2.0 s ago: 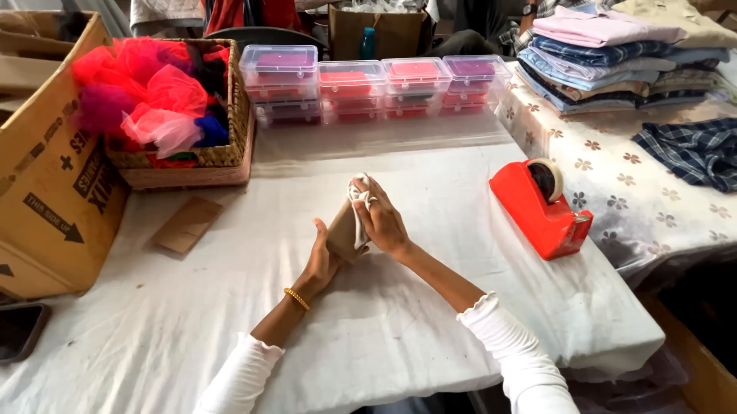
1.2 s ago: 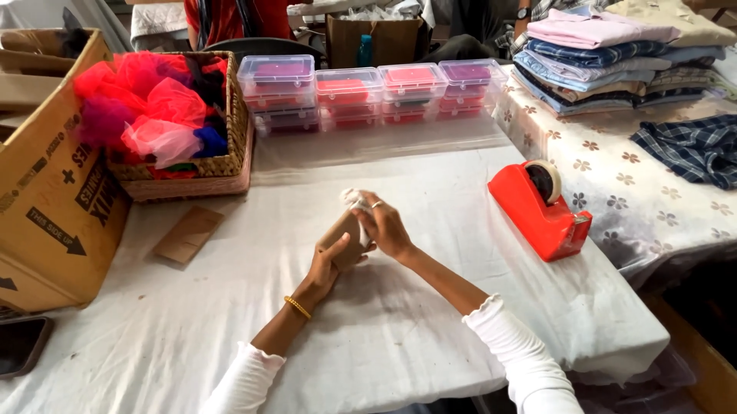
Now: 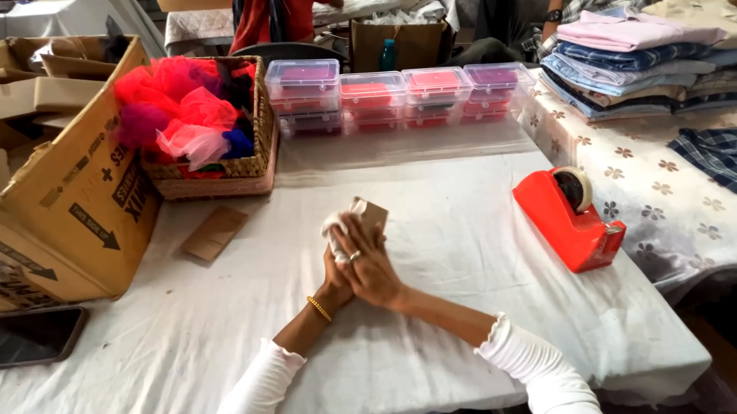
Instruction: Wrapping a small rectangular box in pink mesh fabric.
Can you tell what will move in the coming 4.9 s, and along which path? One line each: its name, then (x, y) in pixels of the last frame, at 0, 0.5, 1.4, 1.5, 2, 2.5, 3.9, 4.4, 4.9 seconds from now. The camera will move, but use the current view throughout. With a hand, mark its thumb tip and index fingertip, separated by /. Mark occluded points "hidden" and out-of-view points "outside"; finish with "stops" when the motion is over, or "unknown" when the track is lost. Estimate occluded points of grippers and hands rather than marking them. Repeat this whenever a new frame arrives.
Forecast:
tan rectangular box: (366, 225) (375, 252) (359, 244) (361, 243) (385, 237) (364, 237) (355, 235) (376, 219) (368, 222)
white wiping cloth: (341, 228) (374, 208) (364, 216) (365, 216) (411, 201) (372, 222) (355, 212) (345, 212) (382, 197)
left hand: (334, 232)/(359, 216) (362, 233)/(389, 232) (382, 257)/(347, 216) (380, 256)/(349, 220) (379, 260)/(359, 221) (373, 251)/(356, 226) (368, 248)/(343, 206) (358, 242)/(359, 221) (371, 238)/(355, 213)
right hand: (337, 260)/(333, 225) (377, 219)/(377, 199) (366, 226)/(361, 205) (366, 228)/(359, 206) (399, 196)/(401, 203) (366, 226)/(359, 206) (356, 228)/(347, 202) (344, 226)/(333, 209) (394, 195)/(397, 176)

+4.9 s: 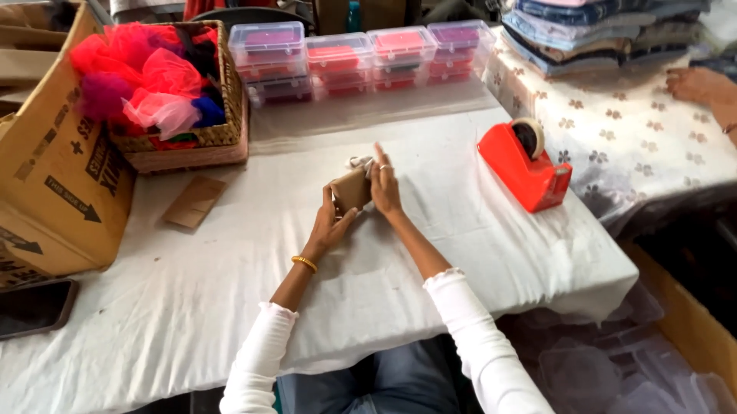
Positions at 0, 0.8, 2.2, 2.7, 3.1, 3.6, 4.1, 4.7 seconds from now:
tan rectangular box: (351, 191) (339, 210) (295, 178) (338, 194) (318, 198) (339, 222) (320, 199) (340, 193)
white wiping cloth: (364, 166) (327, 190) (319, 169) (333, 163) (307, 167) (352, 206) (404, 174) (404, 174)
left hand: (355, 207)/(338, 182) (333, 194)/(338, 183) (284, 189)/(304, 179) (327, 210)/(345, 184) (278, 194)/(318, 171) (342, 225)/(348, 202) (310, 193)/(323, 192) (232, 186)/(227, 183)
right hand: (376, 163)/(378, 144) (333, 189)/(325, 171) (320, 201)/(316, 172) (340, 197)/(345, 150) (301, 226)/(291, 190) (343, 192)/(336, 171) (386, 171)/(392, 132) (347, 204)/(351, 179)

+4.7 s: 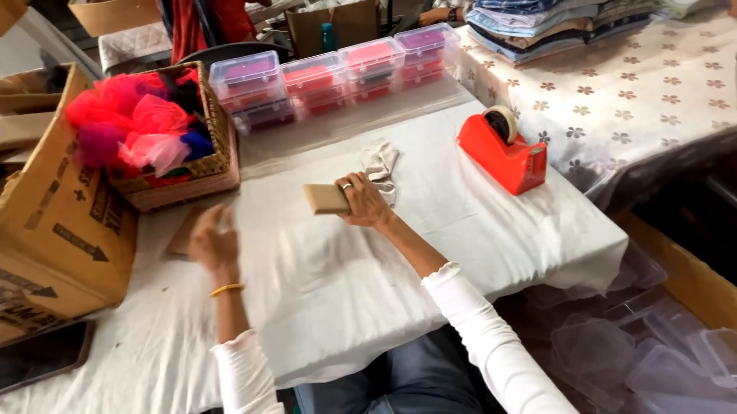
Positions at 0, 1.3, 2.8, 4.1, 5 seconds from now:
tan rectangular box: (329, 199) (344, 171) (331, 226) (340, 224) (342, 215)
flat brown box lid: (189, 232) (312, 201) (313, 226) (326, 222) (322, 215)
left hand: (228, 209)/(223, 206) (326, 217)/(297, 185) (318, 212)/(341, 209) (351, 227)/(336, 198) (340, 225)/(338, 194)
right hand: (338, 208)/(337, 185) (364, 168)/(336, 170) (343, 229)/(337, 219) (347, 260)/(341, 183) (349, 255)/(343, 182)

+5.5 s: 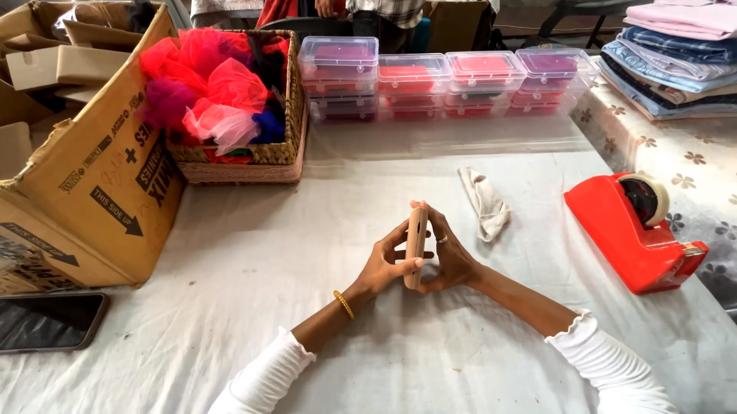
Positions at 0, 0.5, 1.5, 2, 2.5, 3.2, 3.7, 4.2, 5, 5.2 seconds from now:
tan rectangular box: (418, 247) (414, 247) (417, 256) (402, 266) stops
coral pink mesh fabric square: (219, 117) (219, 117) (219, 117) (219, 117) (219, 117) (219, 117) (278, 43) outside (335, 246) (340, 241)
left hand: (421, 262)/(417, 215) (420, 258)/(415, 218) (342, 201)/(332, 186) outside/(510, 378) outside (257, 109)/(231, 50) unknown
right hand: (412, 284)/(424, 204) (412, 284)/(421, 205) (425, 297)/(431, 214) (428, 265)/(441, 195) (439, 230)/(447, 197) (431, 229)/(441, 196) (435, 230)/(443, 203) (436, 227)/(445, 199) (406, 155)/(399, 161) (410, 164)/(410, 169)

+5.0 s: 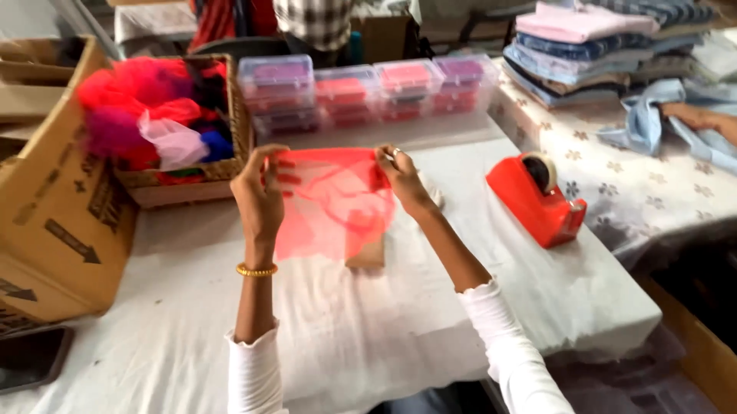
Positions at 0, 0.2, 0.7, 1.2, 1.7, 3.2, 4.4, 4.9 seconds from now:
coral pink mesh fabric square: (332, 201) (335, 204) (310, 199) (313, 237) (312, 248) (362, 236) (368, 270) (348, 259)
left hand: (274, 151)/(283, 145) (271, 159)/(279, 154) (214, 161)/(218, 165) (251, 176)/(244, 180) (297, 175)/(275, 153) (261, 189)/(265, 191) (301, 205)/(279, 182) (438, 282)/(440, 275)
right hand: (377, 153)/(371, 160) (380, 160)/(381, 167) (414, 179)/(411, 174) (376, 225)/(381, 211) (365, 190)/(363, 188) (408, 179)/(407, 196) (407, 209)/(414, 188) (431, 215)/(433, 201)

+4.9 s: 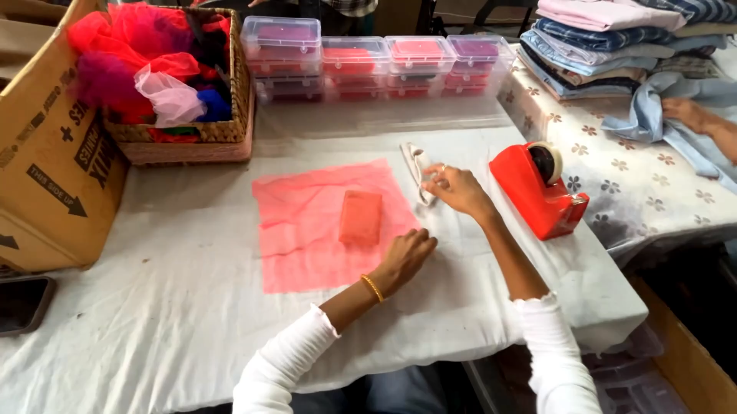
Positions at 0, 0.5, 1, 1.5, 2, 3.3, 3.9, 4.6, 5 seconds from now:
tan rectangular box: (360, 217) (360, 217) (375, 227) (440, 235) (472, 196) (364, 208) (359, 209) stops
coral pink mesh fabric square: (334, 227) (325, 222) (329, 219) (345, 227) (358, 240) (375, 257) stops
left hand: (425, 254)/(428, 248) (356, 162)/(356, 160) (385, 167)/(385, 163) (440, 209)/(441, 201) (446, 261)/(447, 256) (331, 178)/(331, 170) (337, 230)/(340, 188) (340, 219)/(338, 184) (326, 193)/(319, 182)
right hand: (424, 186)/(427, 172) (384, 224)/(403, 222) (354, 243)/(398, 187) (438, 261)/(441, 223) (469, 220)/(484, 169) (382, 232)/(361, 172) (381, 233)/(361, 178) (380, 226)/(366, 178) (375, 184)/(378, 173)

